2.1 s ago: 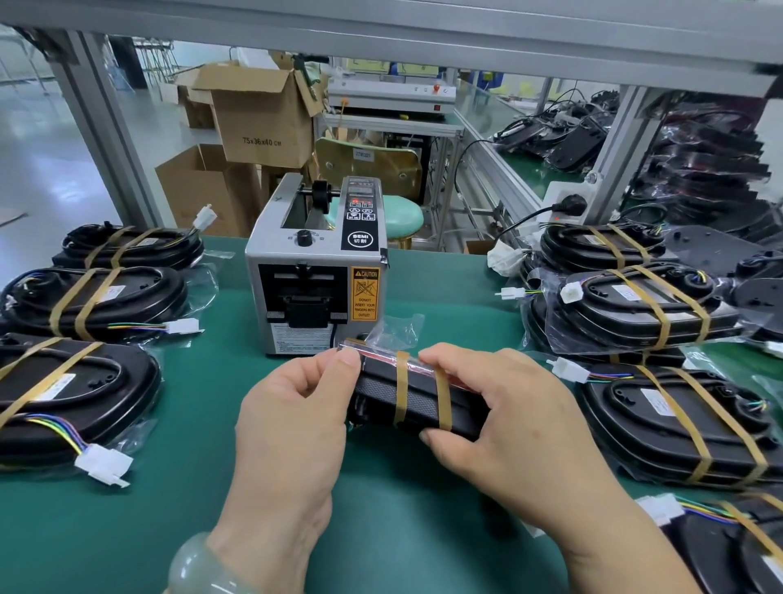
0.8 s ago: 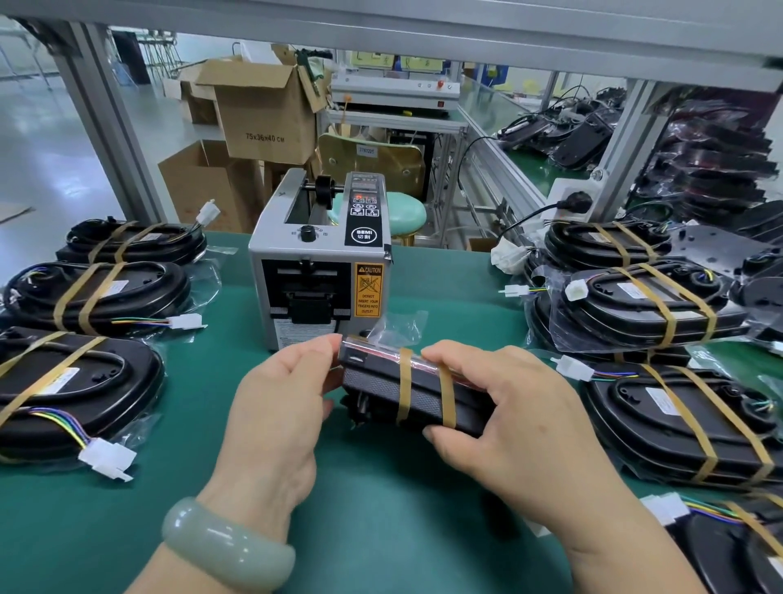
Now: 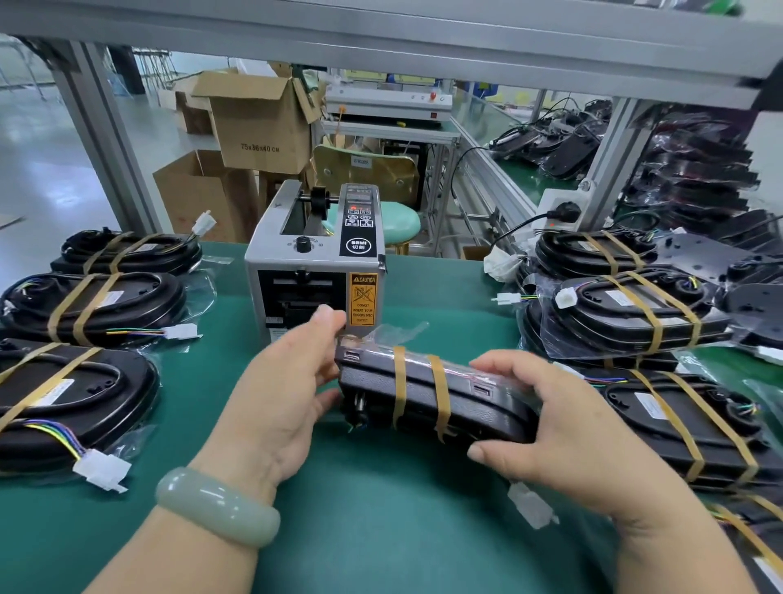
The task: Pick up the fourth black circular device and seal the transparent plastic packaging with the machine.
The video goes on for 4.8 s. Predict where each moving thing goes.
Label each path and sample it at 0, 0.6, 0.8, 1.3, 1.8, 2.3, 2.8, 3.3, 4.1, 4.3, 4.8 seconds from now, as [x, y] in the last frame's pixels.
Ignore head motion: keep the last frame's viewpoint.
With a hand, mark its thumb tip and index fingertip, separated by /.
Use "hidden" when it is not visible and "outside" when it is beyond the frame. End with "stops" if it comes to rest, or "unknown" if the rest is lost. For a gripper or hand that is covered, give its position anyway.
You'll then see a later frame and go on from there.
black oval device with rubber bands and clear film: [431, 393] [416, 389] [416, 389] [414, 388] [402, 393] [391, 391] [390, 391] [389, 391] [390, 390] [393, 388] [417, 380]
left hand: [340, 308]/[367, 322] [298, 295]/[303, 299] [298, 291]/[299, 294] [291, 294]/[296, 298] [368, 361]/[396, 364] [399, 370]/[414, 379] [393, 377]/[416, 374] [404, 376]/[418, 370] [434, 398]/[323, 311] [441, 457]/[354, 291] [411, 417]/[405, 336]
right hand: [467, 463]/[462, 377] [460, 451]/[455, 371] [459, 453]/[453, 373] [458, 451]/[456, 373] [412, 458]/[427, 373] [400, 453]/[421, 381] [395, 456]/[416, 386] [390, 451]/[418, 386] [400, 445]/[422, 393] [419, 451]/[426, 378] [445, 481]/[438, 336]

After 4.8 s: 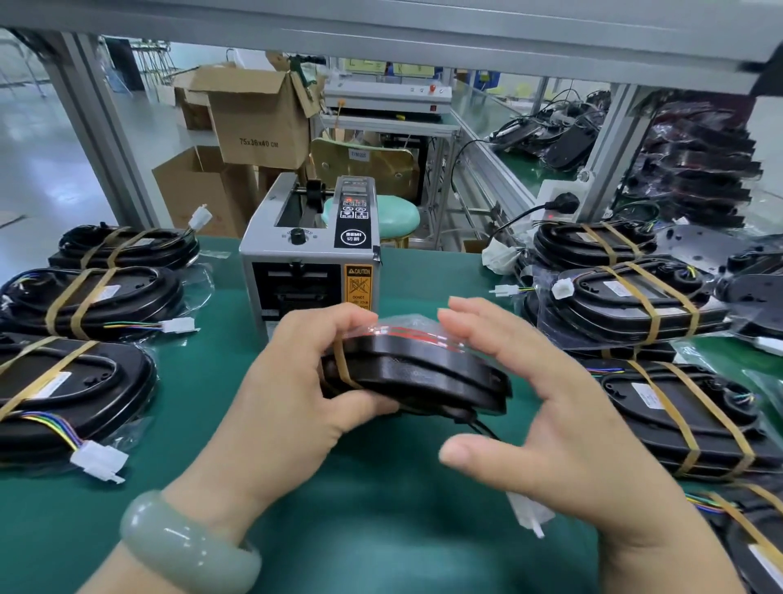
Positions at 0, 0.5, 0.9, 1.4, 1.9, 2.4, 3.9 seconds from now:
black oval device with rubber bands and clear film: [410, 370] [438, 357] [450, 355] [448, 358] [451, 355] [447, 356] [443, 356]
left hand: [404, 407]/[396, 325] [388, 382]/[401, 318] [297, 292]/[303, 298] [292, 283]/[296, 290] [285, 284]/[292, 293] [426, 347]/[409, 345] [425, 341]/[416, 353]
right hand: [436, 468]/[429, 324] [451, 381]/[455, 311] [455, 392]/[452, 326] [454, 397]/[451, 330] [453, 394]/[453, 333] [443, 394]/[442, 333] [442, 396]/[441, 336]

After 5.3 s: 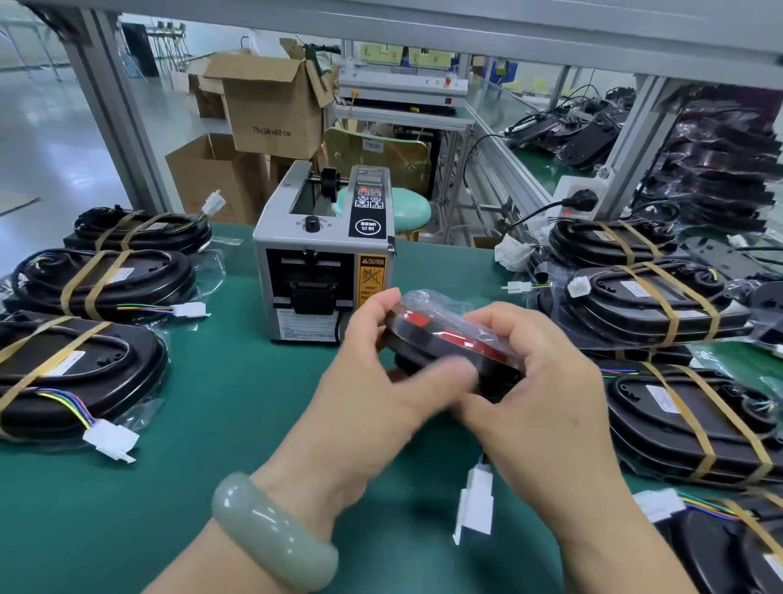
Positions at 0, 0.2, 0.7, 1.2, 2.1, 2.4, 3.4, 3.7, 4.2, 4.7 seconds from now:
black oval device with rubber bands and clear film: [453, 345] [435, 351] [442, 369] [431, 374] [430, 390] stops
left hand: [486, 372]/[417, 290] [458, 366]/[388, 292] [363, 294]/[360, 334] [400, 355]/[418, 338] [306, 288]/[313, 290] [308, 278]/[317, 283] [311, 284]/[313, 291] [310, 275]/[315, 282] [307, 271]/[311, 278] [316, 305]/[327, 325]
right hand: [448, 386]/[448, 327] [418, 415]/[444, 283] [469, 418]/[460, 331] [452, 433]/[437, 348] [439, 444]/[396, 357] [448, 451]/[405, 364] [441, 444]/[399, 358] stops

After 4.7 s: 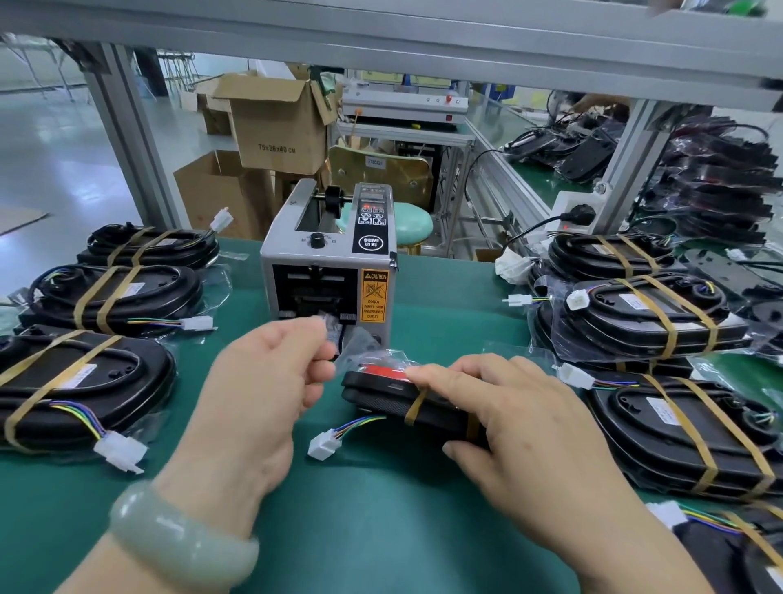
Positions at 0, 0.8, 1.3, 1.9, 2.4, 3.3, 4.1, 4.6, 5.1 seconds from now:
black oval device with rubber bands and clear film: [429, 402] [429, 402] [428, 403] [425, 402] [426, 397] [436, 395] [429, 389] [427, 366] [444, 369]
left hand: [321, 318]/[331, 338] [381, 374]/[390, 407] [385, 373]/[394, 399] [388, 369]/[402, 391] [377, 357]/[356, 339] [409, 384]/[384, 346] [377, 356]/[373, 342] [358, 324]/[370, 340] [310, 296]/[312, 304]
right hand: [444, 459]/[406, 370] [435, 451]/[402, 358] [432, 452]/[402, 357] [430, 453]/[401, 359] [425, 441]/[400, 349] [447, 456]/[452, 334] [501, 353]/[471, 352] [440, 419]/[464, 332] [453, 406]/[482, 334]

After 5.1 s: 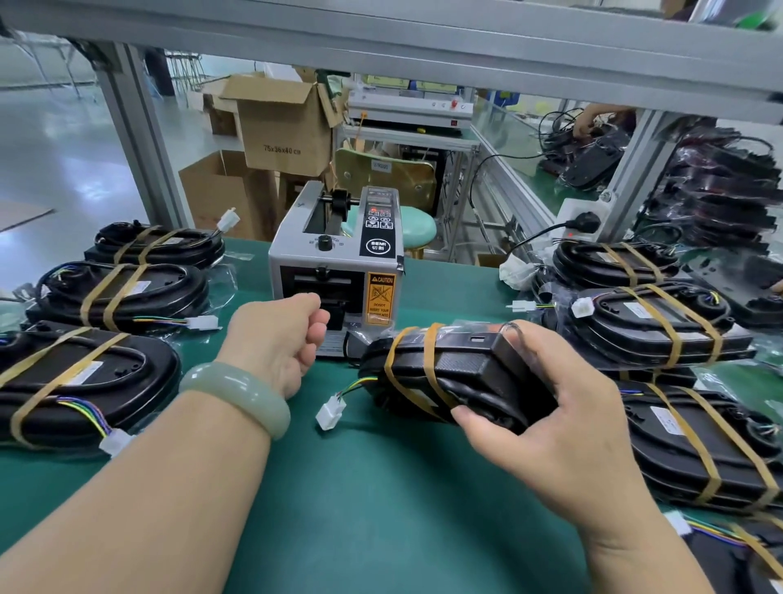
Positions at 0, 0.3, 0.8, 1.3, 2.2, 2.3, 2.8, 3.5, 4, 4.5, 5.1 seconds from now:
black oval device with rubber bands and clear film: [450, 374] [451, 373] [452, 374] [444, 381] [445, 380] [445, 380] [445, 381] [456, 378] [460, 374] [470, 342] [393, 365]
left hand: [315, 298]/[318, 306] [317, 290]/[320, 297] [328, 290]/[327, 300] [435, 340]/[432, 367] [438, 344]/[438, 374] [436, 344]/[436, 379] [445, 341]/[441, 375] [481, 359]/[469, 326] [411, 353]/[410, 313] [348, 496]/[311, 324] [371, 376]/[360, 341]
right hand: [459, 411]/[489, 340] [459, 413]/[489, 343] [453, 419]/[485, 341] [435, 418]/[456, 347] [432, 413]/[461, 346] [431, 415]/[462, 348] [427, 415]/[461, 344] [433, 411]/[464, 344] [461, 412]/[490, 345] [539, 336]/[516, 315] [477, 349]/[427, 334]

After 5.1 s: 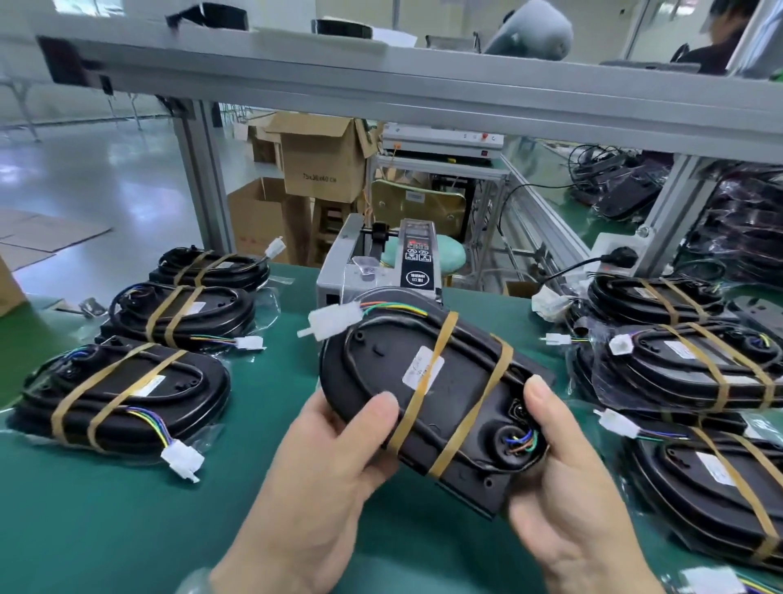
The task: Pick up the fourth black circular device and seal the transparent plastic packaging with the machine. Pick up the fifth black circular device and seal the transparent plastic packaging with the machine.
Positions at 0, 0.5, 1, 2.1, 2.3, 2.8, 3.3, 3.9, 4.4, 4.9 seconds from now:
black oval device with rubber bands and clear film: [434, 394] [319, 423] hidden [98, 497] stops
black oval device with rubber bands and clear film: [707, 366] [707, 366] [707, 366] [707, 366] [707, 366] [710, 366] [669, 339] [517, 406] [495, 399] [493, 413]
left hand: [416, 405]/[403, 370] [284, 407]/[300, 382] unknown
right hand: [517, 383]/[466, 366] [459, 415]/[453, 392] unknown

